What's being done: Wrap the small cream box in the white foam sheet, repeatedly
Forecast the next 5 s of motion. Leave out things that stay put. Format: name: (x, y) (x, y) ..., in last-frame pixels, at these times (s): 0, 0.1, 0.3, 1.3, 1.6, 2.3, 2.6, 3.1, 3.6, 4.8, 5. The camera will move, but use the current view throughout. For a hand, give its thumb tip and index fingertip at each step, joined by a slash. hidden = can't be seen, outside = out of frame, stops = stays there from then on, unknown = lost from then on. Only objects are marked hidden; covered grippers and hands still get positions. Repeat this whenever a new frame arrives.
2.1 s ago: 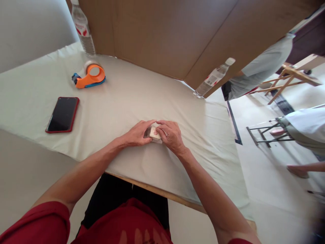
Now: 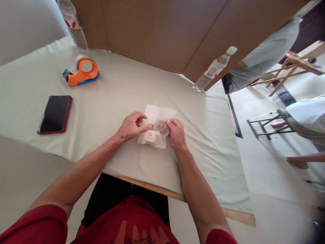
small cream box: (151, 137) (150, 138) (150, 136) (152, 130) (152, 130) (169, 121) (187, 122) (187, 122) (187, 122) (150, 128) (150, 129)
white foam sheet: (156, 126) (156, 126) (155, 126) (153, 123) (152, 131) (151, 130) (150, 129) (149, 128) stops
left hand: (151, 125)/(146, 120) (152, 130)/(146, 124) (142, 124)/(140, 126) (142, 116)/(140, 110) (146, 125)/(148, 128) (148, 144)/(152, 119) (148, 144)/(151, 119) (145, 146)/(148, 120) (146, 136)/(146, 119) (144, 140)/(147, 117) (144, 140)/(147, 117)
right hand: (166, 120)/(166, 123) (165, 120)/(164, 122) (167, 119)/(166, 122) (170, 119)/(169, 114) (157, 146)/(155, 149) (166, 126)/(168, 115) (182, 124)/(187, 115) (149, 132)/(151, 121) (159, 126)/(157, 120) (148, 135)/(149, 121) (147, 135)/(148, 122)

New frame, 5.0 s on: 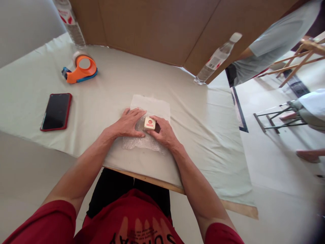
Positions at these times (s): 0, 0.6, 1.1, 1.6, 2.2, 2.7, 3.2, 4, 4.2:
white foam sheet: (147, 123) (148, 124) (148, 124) (148, 123) (150, 114) (151, 116) stops
left hand: (144, 135)/(147, 113) (140, 126)/(146, 110) (147, 129)/(153, 116) (147, 128)/(151, 116) (149, 122)/(146, 125) (150, 123)/(144, 126) (149, 123)/(144, 124) (146, 123)/(144, 123) (140, 121)/(141, 117)
right hand: (147, 131)/(148, 117) (152, 132)/(152, 114) (160, 131)/(159, 116) (154, 145)/(149, 145) (153, 119)/(155, 124) (153, 121)/(155, 124) (154, 120)/(156, 123) (149, 126)/(147, 127) (146, 128)/(146, 126)

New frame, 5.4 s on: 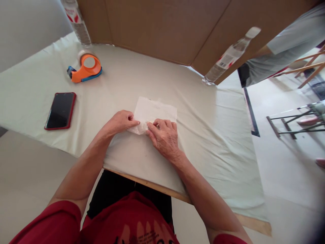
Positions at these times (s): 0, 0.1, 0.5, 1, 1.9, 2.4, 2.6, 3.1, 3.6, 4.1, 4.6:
small cream box: (151, 127) (151, 127) (151, 127) (153, 127) (157, 129) (158, 131) (159, 130) (157, 131) (155, 130) hidden hidden
white foam sheet: (153, 118) (153, 117) (154, 118) (164, 117) (165, 124) (163, 123) (163, 122) (158, 120) stops
left hand: (138, 123)/(129, 124) (139, 122)/(133, 122) (141, 121)/(139, 121) (150, 122)/(147, 120) (153, 128)/(156, 128) (154, 129)/(156, 129) (154, 130)/(156, 130) (152, 130)/(158, 120) (154, 129)/(158, 121) (154, 128)/(160, 127) (154, 128)/(161, 127)
right hand: (148, 130)/(148, 125) (148, 130)/(148, 126) (147, 129)/(148, 127) (150, 130)/(150, 125) (180, 132)/(181, 128) (168, 129)/(175, 118) (166, 126)/(174, 114) (159, 129)/(163, 113) (165, 127)/(163, 112) (169, 118)/(169, 113) (156, 112)/(159, 113)

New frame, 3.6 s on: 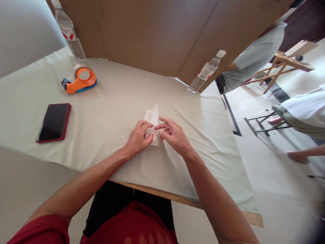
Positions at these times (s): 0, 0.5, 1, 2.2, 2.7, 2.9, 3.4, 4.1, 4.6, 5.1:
small cream box: (151, 136) hidden hidden (152, 137) (151, 141) (149, 141) (152, 144) (149, 138) (150, 140) (150, 142)
white foam sheet: (152, 125) (152, 125) (151, 125) (152, 137) (150, 140) (148, 140) (152, 141) (150, 135) (150, 136) (150, 138)
left hand: (149, 135)/(153, 127) (150, 134)/(155, 132) (150, 134)/(156, 133) (150, 134)/(149, 127) (147, 139)/(146, 135) (143, 142)/(148, 133) (152, 137)/(148, 139) (149, 136)/(145, 130) (149, 141)/(148, 134) (150, 144)/(149, 135)
right hand: (160, 133)/(157, 119) (163, 124)/(162, 119) (150, 119)/(154, 120) (153, 136)/(150, 136) (151, 145)/(148, 138) (151, 144)/(148, 137) (155, 135)/(153, 133) (151, 139)/(154, 123) (160, 134)/(161, 126) (155, 133)/(148, 134)

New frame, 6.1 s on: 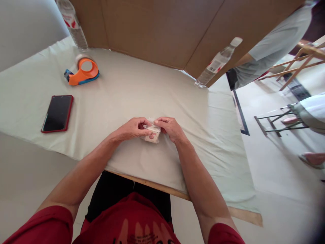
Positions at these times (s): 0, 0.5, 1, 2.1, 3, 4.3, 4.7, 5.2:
left hand: (153, 134)/(151, 127) (152, 131)/(151, 113) (151, 126)/(148, 115) (154, 134)/(154, 129) (155, 134)/(153, 127) (154, 134)/(152, 129) (153, 134)/(152, 129) (143, 122)/(145, 119)
right hand: (154, 122)/(155, 126) (152, 133)/(152, 123) (155, 127)/(153, 120) (156, 121)/(157, 125) (158, 127)/(153, 129) (164, 128)/(157, 130) (159, 131)/(152, 132) (171, 123)/(161, 125)

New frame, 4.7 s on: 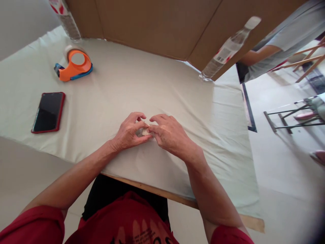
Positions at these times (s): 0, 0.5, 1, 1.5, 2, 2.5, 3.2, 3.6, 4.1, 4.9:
small cream box: (148, 131) (148, 132) (148, 131) (148, 131) (148, 131) (149, 131) (148, 130) (149, 135) (145, 150) (144, 146)
left hand: (149, 134)/(148, 128) (137, 121)/(139, 118) (137, 122)/(140, 121) (137, 122)/(139, 123) (135, 122)/(135, 126) (136, 123)/(136, 126) (136, 123)/(137, 126) (147, 131)/(145, 116) (149, 134)/(151, 117) (144, 117)/(143, 118)
right hand: (155, 130)/(147, 132) (168, 123)/(158, 125) (159, 129)/(150, 128) (161, 125)/(154, 126) (152, 129)/(151, 129) (154, 123)/(151, 126) (151, 123)/(149, 126) (155, 119)/(153, 121) (162, 113)/(160, 117) (151, 116)/(153, 108)

